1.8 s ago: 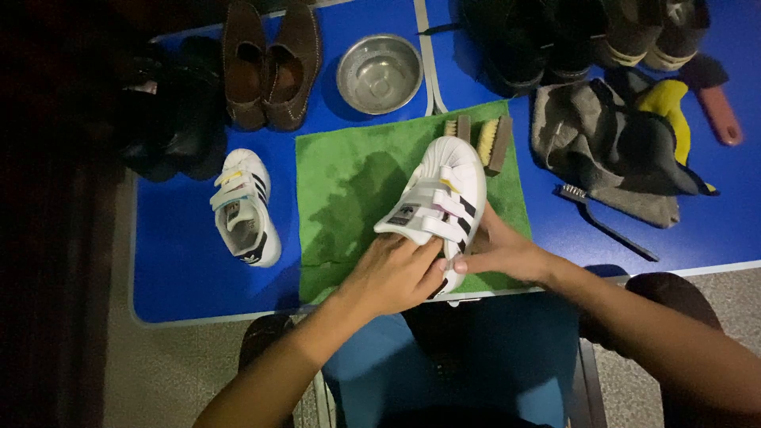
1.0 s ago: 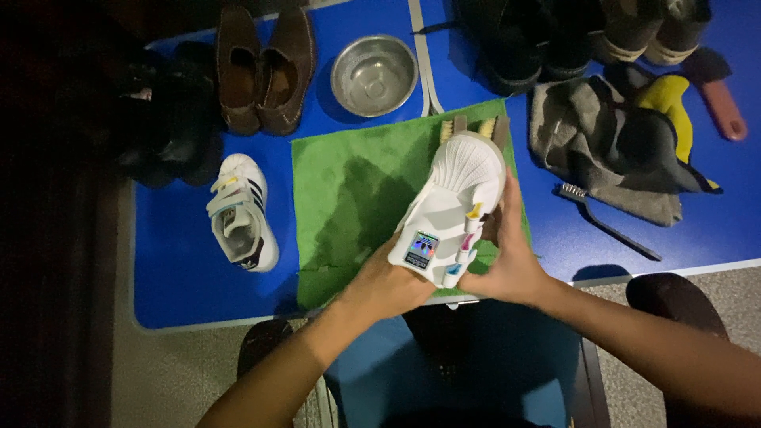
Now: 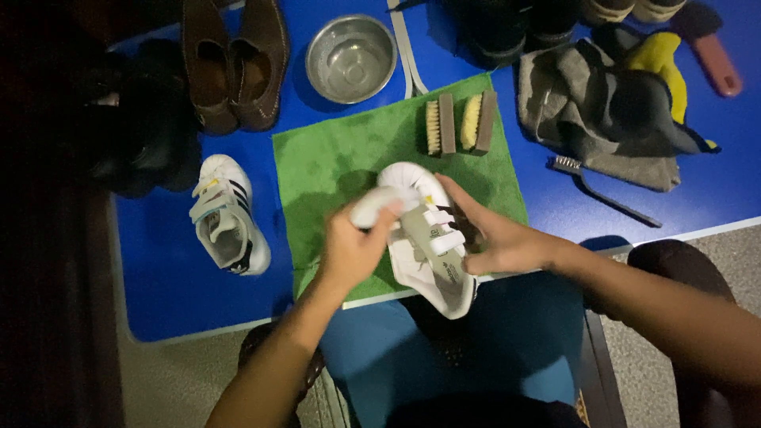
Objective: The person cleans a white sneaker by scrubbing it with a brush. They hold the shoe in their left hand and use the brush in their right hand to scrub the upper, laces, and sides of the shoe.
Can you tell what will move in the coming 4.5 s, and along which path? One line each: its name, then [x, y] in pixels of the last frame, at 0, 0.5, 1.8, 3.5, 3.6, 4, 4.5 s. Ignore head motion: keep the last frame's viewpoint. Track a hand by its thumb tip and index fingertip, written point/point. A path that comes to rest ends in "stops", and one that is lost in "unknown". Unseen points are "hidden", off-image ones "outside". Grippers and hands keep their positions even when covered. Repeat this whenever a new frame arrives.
white sneaker with black stripes: [428, 240] [451, 251] [432, 230] [449, 224] [446, 227] [440, 228] [434, 230]
wooden brush with yellow bristles: [440, 125] [440, 125] [440, 125] [440, 125] [440, 125] [431, 118] [377, 47]
left hand: [394, 209]/[395, 202] [373, 199]/[368, 146] [401, 187]/[410, 187] [429, 215]/[425, 168] [429, 217]/[428, 170] [421, 207]/[426, 182] [409, 200]/[415, 186]
right hand: [462, 273]/[432, 181] [484, 232]/[455, 221] [469, 210]/[461, 161] unknown

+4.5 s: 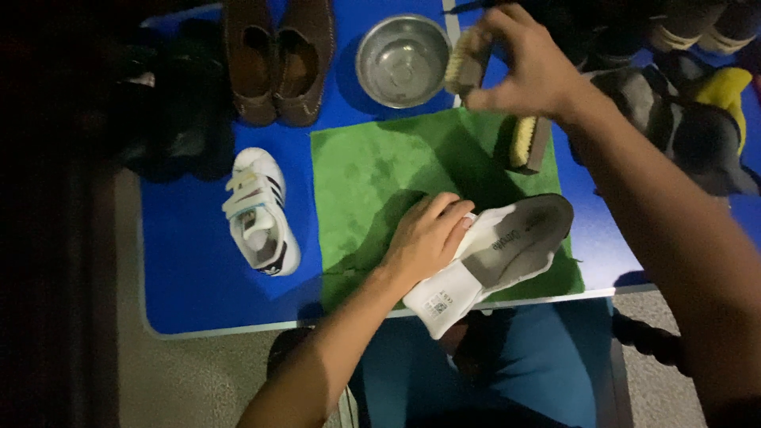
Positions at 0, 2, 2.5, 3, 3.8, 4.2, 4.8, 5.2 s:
white sneaker with black stripes: [490, 256] [486, 262] [487, 265] [482, 261] [480, 269] [476, 272] [489, 262] [474, 259]
wooden brush with yellow bristles: [467, 63] hidden [404, 44] [402, 46] [400, 49] [426, 34] [516, 154] [492, 221]
left hand: [466, 221]/[471, 207] [467, 226]/[465, 217] [468, 230]/[471, 213] [465, 230]/[465, 209] [468, 232]/[466, 201] [474, 229]/[461, 180] [461, 212]/[454, 209] [450, 202]/[444, 199]

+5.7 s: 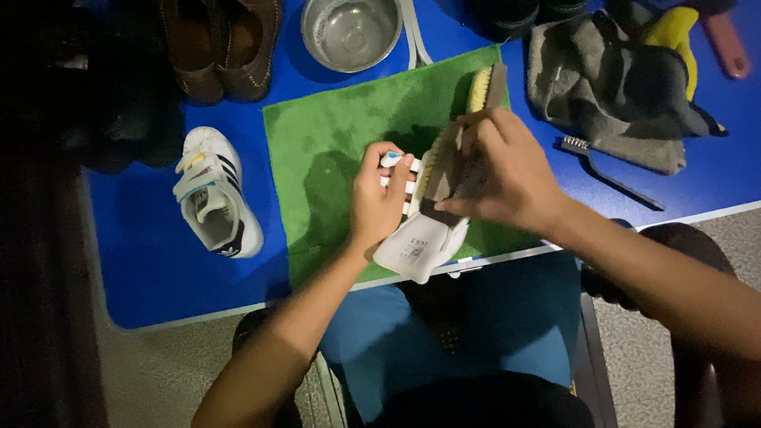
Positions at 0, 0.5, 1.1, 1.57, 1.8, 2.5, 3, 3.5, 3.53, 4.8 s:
white sneaker with black stripes: [433, 216] [440, 201] [450, 193] [453, 192] [454, 200] stops
wooden brush with yellow bristles: [440, 170] [445, 170] [443, 181] [462, 158] [465, 156] [456, 166] [448, 174] [446, 191] [450, 175] [436, 210]
left hand: [406, 157]/[401, 156] [397, 150]/[393, 150] [392, 155]/[385, 150] [401, 161]/[395, 156] [405, 162]/[397, 156] [404, 160]/[397, 156] [405, 165]/[400, 159] [402, 166]/[397, 160] stops
right hand: [440, 210]/[465, 152] [449, 204]/[483, 154] [440, 237]/[490, 194] [460, 239]/[500, 184] [466, 218]/[514, 161] [462, 209]/[506, 152] [456, 224]/[492, 174] [454, 246]/[479, 187] [454, 237]/[483, 177] [438, 257]/[470, 215]

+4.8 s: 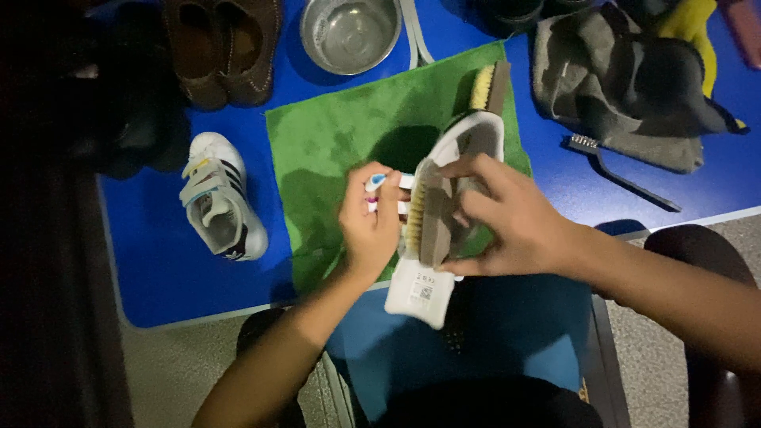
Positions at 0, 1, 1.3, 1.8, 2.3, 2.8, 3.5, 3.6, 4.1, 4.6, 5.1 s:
wooden brush with yellow bristles: [430, 218] [442, 195] [441, 206] [441, 185] [451, 167] [442, 188] [437, 209] [443, 198] [449, 200] [441, 208] [453, 205]
left hand: [394, 176]/[390, 171] [398, 180]/[394, 173] [411, 193]/[404, 183] [413, 191]/[407, 182] [404, 185]/[398, 179] [397, 186]/[393, 180] [410, 198]/[399, 189] [413, 202]/[404, 194] [422, 205]/[412, 197] [412, 202]/[403, 194] [423, 210]/[413, 202]
right hand: [433, 265]/[464, 223] [446, 252]/[484, 208] [452, 258]/[486, 212] [446, 240]/[481, 192] [444, 207]/[488, 176] [449, 239]/[477, 176] [444, 265]/[481, 214] [449, 248]/[488, 203] [457, 250]/[481, 193] [447, 262]/[486, 209] [458, 260]/[495, 205]

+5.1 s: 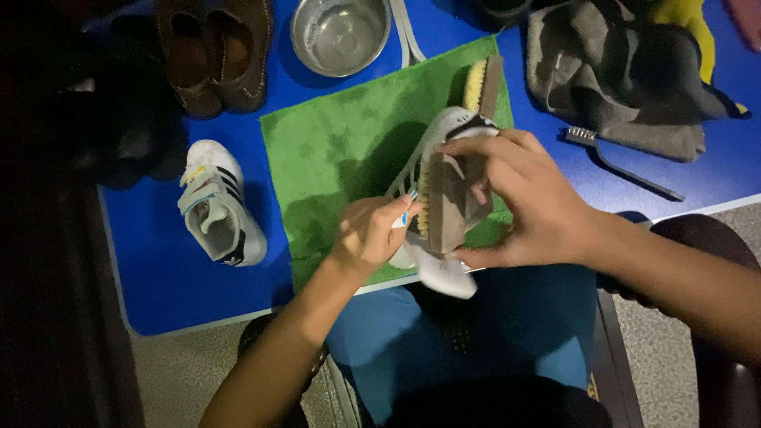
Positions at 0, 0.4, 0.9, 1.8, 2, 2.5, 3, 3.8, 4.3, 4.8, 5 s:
white sneaker with black stripes: [440, 193] [439, 198] [439, 198] [444, 186] [447, 199] [444, 208] stops
wooden brush with yellow bristles: [442, 202] [457, 151] [456, 151] [440, 180] [437, 192] [423, 224] [426, 212] [431, 206] [439, 198] stops
left hand: [416, 208]/[405, 201] [413, 207]/[406, 199] [413, 205]/[401, 195] [397, 200]/[384, 193] [394, 194]/[387, 186] [394, 184]/[387, 179] [387, 176]/[382, 175] [385, 182]/[378, 177] [392, 184]/[386, 177] [392, 187]/[387, 181] [393, 181]/[388, 176]
right hand: [451, 258]/[485, 200] [459, 208]/[496, 154] [458, 200]/[496, 156] [443, 236]/[487, 187] [443, 244]/[481, 190] [429, 274]/[463, 223] [433, 265]/[466, 216] [429, 261]/[468, 205] [433, 246]/[469, 186] stops

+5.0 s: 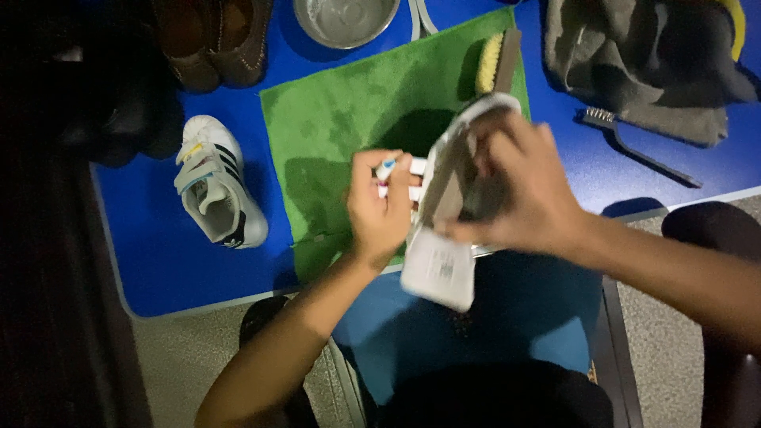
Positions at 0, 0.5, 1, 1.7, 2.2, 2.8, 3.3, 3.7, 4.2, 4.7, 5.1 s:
white sneaker with black stripes: [454, 193] [428, 197] [428, 199] [427, 200] [437, 184] [450, 177] [447, 166] [458, 163] [461, 161] [456, 163] [462, 161]
wooden brush with yellow bristles: [448, 181] [434, 179] [437, 171] [440, 159] [432, 169] [441, 162] [452, 132] [442, 160] [436, 174] [448, 138] [440, 172]
left hand: [405, 163]/[398, 158] [392, 150]/[377, 143] [358, 213]/[386, 195] [400, 225]/[367, 175] [408, 228]/[394, 221] [441, 227]/[411, 198] [449, 226]/[412, 189] [451, 224]/[417, 182] [451, 223]/[415, 198] [454, 223]/[413, 163] [446, 220]/[417, 194]
right hand: [441, 235]/[488, 173] [429, 222]/[468, 175] [427, 205]/[475, 178] [423, 198]/[471, 164] [421, 209]/[466, 169] [428, 206]/[476, 157] [443, 177]/[484, 120] [437, 203]/[481, 151] [433, 217]/[465, 166] [437, 187]/[480, 130] [433, 214]/[468, 163]

